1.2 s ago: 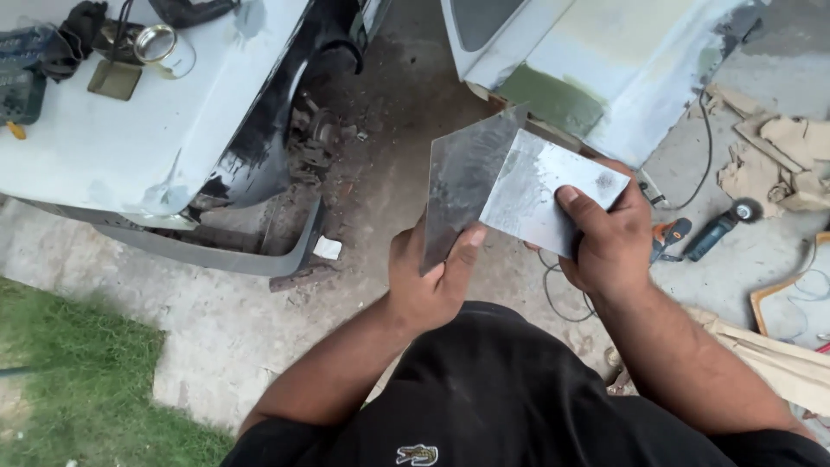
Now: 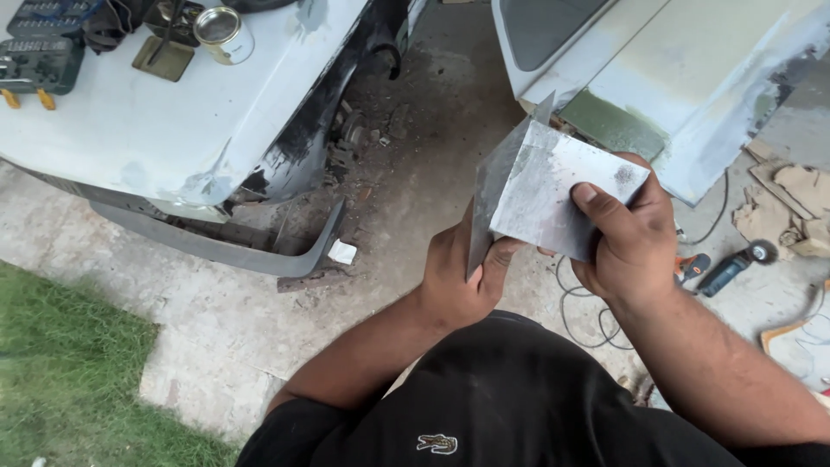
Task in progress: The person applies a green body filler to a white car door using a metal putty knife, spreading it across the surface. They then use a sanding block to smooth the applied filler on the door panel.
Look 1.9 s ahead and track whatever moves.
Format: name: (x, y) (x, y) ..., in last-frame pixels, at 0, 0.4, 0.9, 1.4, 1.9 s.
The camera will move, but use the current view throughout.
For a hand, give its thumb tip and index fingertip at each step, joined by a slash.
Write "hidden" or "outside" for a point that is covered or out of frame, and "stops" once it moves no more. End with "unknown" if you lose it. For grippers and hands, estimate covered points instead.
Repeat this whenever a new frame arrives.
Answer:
dark steel filler spreader: (493, 182) (492, 140) (477, 198) (482, 223) (481, 184)
shiny steel filler spreader: (565, 189) (533, 211) (579, 176) (574, 176) (680, 130)
left hand: (508, 238)/(486, 196) (485, 235)/(488, 193) (489, 249)/(449, 207) (508, 253)/(491, 211) (462, 223)/(455, 205)
right hand: (573, 184)/(594, 168) (555, 202)/(560, 193) (595, 171)/(618, 150) (590, 172)/(617, 147) (705, 156)/(732, 123)

